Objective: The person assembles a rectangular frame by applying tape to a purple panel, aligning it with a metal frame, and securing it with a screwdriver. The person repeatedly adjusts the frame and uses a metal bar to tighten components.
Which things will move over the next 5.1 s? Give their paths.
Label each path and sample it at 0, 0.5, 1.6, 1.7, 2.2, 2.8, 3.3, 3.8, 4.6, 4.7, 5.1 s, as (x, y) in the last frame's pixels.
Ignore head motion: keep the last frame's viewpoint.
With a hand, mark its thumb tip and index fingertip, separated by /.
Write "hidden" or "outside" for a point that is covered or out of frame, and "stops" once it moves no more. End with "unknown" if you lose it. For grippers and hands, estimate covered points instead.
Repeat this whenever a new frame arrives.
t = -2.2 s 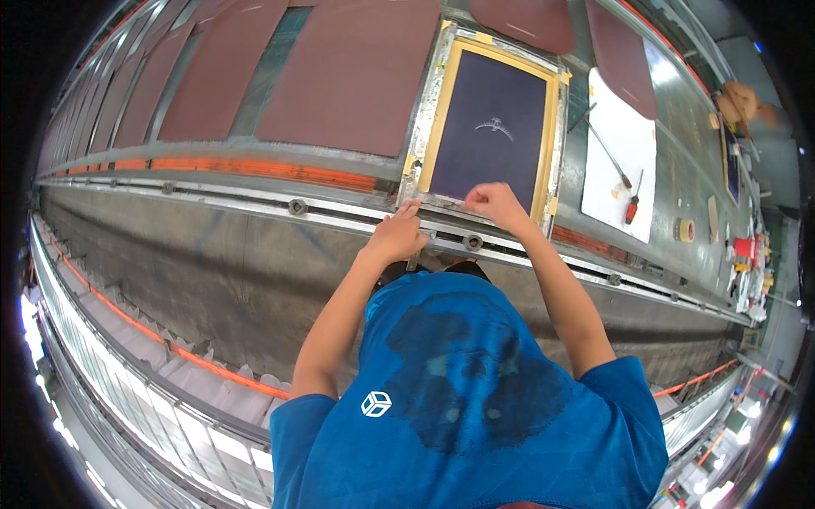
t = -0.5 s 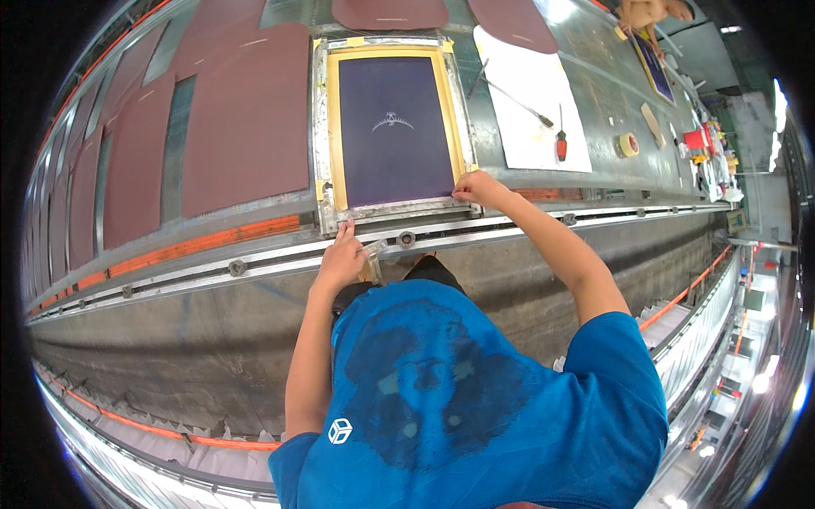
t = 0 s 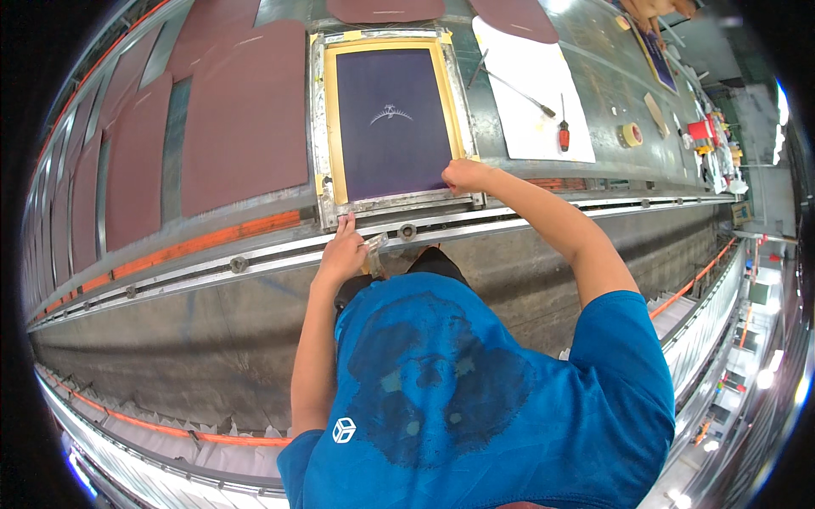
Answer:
screen printing frame with purple mesh: (392, 122) (392, 122) (392, 122) (393, 121) (403, 110) (402, 107) (396, 108) (403, 115) stops
small metal bracket: (374, 243) (377, 243) (402, 232) (400, 222) (373, 221) (372, 218) (426, 211) (384, 223) (389, 218) stops
left hand: (366, 248)/(358, 248) (368, 248)/(360, 247) (336, 208)/(322, 219) (333, 204)/(322, 221) (343, 189)/(343, 209) (337, 188)/(330, 180) (324, 183)/(324, 178) (350, 200)/(339, 192) (366, 202)/(351, 194) stops
right hand: (455, 189)/(454, 186) (458, 175)/(459, 176) (410, 220)/(395, 218) (408, 223)/(398, 206) (389, 229)/(378, 201) (386, 229)/(380, 201) (428, 221)/(420, 192) (402, 223)/(401, 207) (403, 223)/(404, 215) (408, 219)/(410, 212) (405, 226)/(409, 213)

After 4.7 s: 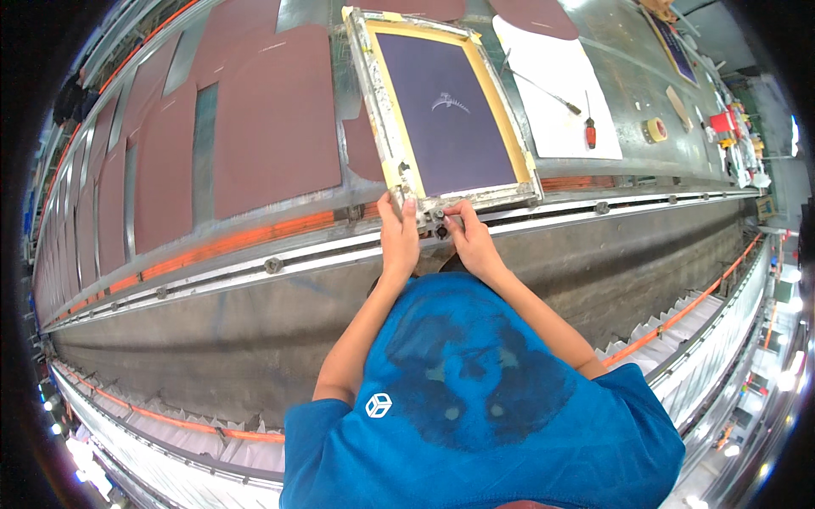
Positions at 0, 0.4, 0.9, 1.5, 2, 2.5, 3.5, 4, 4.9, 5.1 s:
screen printing frame with purple mesh: (444, 112) (443, 112) (443, 113) (450, 114) (444, 120) (438, 115) (437, 97) (435, 97) (425, 115) (424, 136)
small metal bracket: (434, 214) (436, 212) (437, 209) (486, 201) (459, 215) stops
left hand: (407, 198)/(390, 190) (411, 201)/(393, 192) (412, 200)/(392, 191) (402, 197)/(387, 190) (392, 206)/(367, 199) (379, 166)/(345, 156) (440, 153)/(422, 129) (443, 163)/(429, 136) (450, 169)/(436, 137) unknown
right hand: (450, 215)/(452, 208) (448, 221)/(452, 209) (457, 218)/(456, 206) (490, 204)/(488, 219) (499, 211)/(497, 213) (494, 135)/(513, 125) (491, 145)/(504, 128) (490, 149)/(501, 130) (536, 111)/(537, 101) (527, 107)/(532, 92)

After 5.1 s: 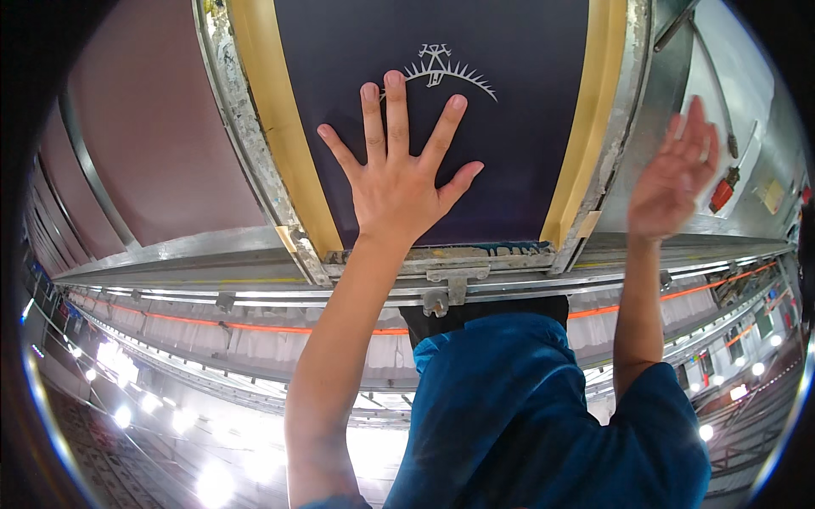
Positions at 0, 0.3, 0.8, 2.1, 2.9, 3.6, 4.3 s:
right hand: (694, 170)/(717, 124) (645, 161)/(679, 103) (640, 140)/(679, 83) (600, 124)/(638, 85) (490, 138)/(530, 68) (466, 145)/(490, 73) (464, 193)/(458, 137)

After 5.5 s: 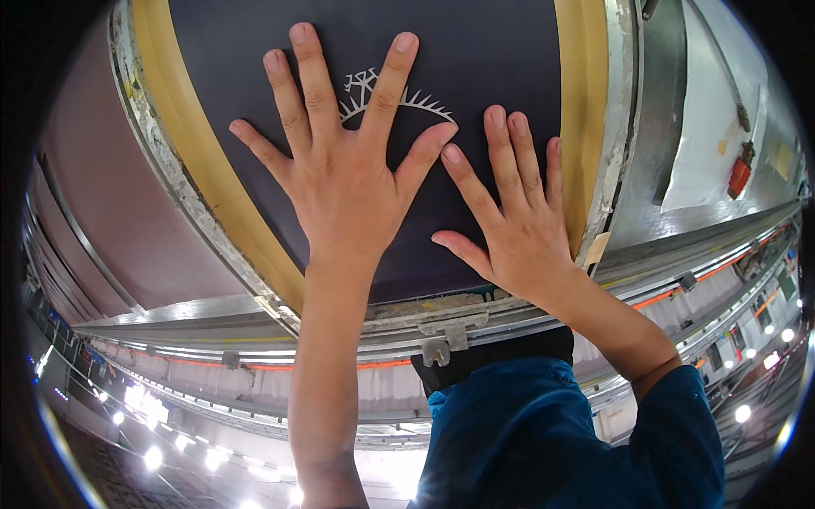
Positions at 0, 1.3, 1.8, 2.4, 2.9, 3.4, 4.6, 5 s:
screen printing frame with purple mesh: (388, 115) (370, 79) (400, 75) (357, 151) stops
small metal bracket: (455, 331) (455, 331) (455, 331) (435, 332) (435, 335) (435, 327) stops
metal T-handle wrench: (721, 53) (721, 53) (674, 7) (724, 375) outside outside (412, 502) outside
left hand: (443, 128)/(412, 48) (413, 182)/(372, 127) (406, 167)/(363, 116) (438, 319)/(434, 279) (441, 312)/(434, 284) (443, 307)/(435, 274) (442, 301)/(432, 266) (441, 302)/(431, 267)

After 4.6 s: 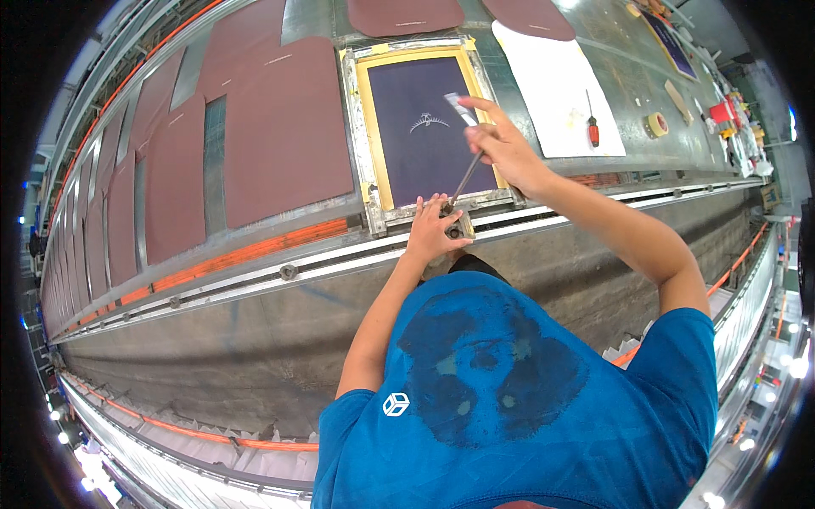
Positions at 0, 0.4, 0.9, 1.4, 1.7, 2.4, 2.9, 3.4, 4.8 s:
metal T-handle wrench: (471, 165) (472, 173) (468, 171) (473, 170) (475, 168) (475, 173) (475, 174) (474, 184) (469, 172)
right hand: (466, 137)/(451, 133) (484, 173)/(474, 148) (473, 167)/(463, 154) (466, 151)/(456, 140) (483, 163)/(460, 146) (483, 175)/(460, 154) (460, 169)/(445, 156) (496, 204)/(483, 177) (495, 173)/(462, 188)

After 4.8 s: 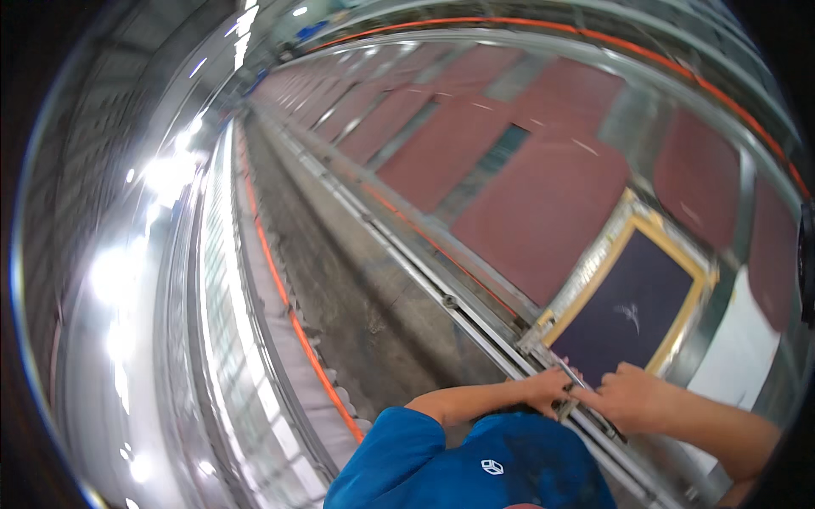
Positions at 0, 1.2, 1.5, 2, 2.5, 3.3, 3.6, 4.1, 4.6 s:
small metal bracket: (567, 405) (582, 397) (578, 402) (576, 402) (574, 407) (574, 415) stops
metal T-handle wrench: (588, 397) (579, 395) (592, 393) (619, 387) (627, 437) (623, 406) (620, 424) (621, 409) (614, 408)
left hand: (551, 422)/(581, 393) (568, 413)/(587, 400) (566, 421)/(586, 401) (560, 419)/(585, 397) (559, 422)/(578, 396) (596, 418)/(609, 407) (606, 410)/(612, 407) stops
right hand: (605, 411)/(581, 397) (590, 397)/(593, 408) (605, 384)/(599, 375) (617, 398)/(602, 417) (632, 439)/(608, 452) (622, 405)/(625, 387) (643, 418)/(647, 395) (607, 440)/(621, 411) (604, 420)/(623, 426)

